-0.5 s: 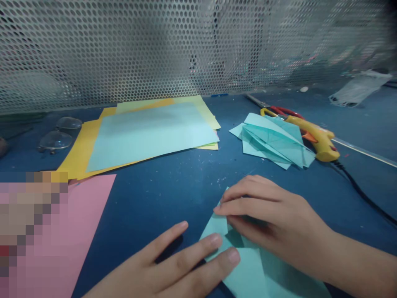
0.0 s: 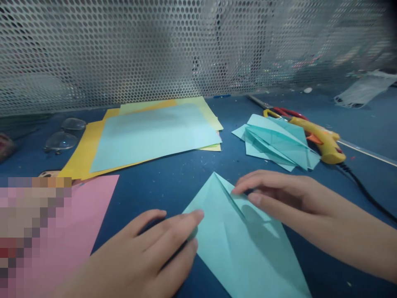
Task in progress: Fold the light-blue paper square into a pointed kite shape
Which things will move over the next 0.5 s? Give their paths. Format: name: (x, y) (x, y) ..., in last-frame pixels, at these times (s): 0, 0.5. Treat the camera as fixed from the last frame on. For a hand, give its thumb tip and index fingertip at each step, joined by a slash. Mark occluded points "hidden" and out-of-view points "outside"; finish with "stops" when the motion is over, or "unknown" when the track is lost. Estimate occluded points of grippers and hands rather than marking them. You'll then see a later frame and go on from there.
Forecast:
partly folded light-blue paper square: (242, 246) (227, 242)
left hand: (176, 261)/(197, 248) (184, 296)/(199, 231)
right hand: (247, 191)/(232, 198) (249, 211)/(213, 206)

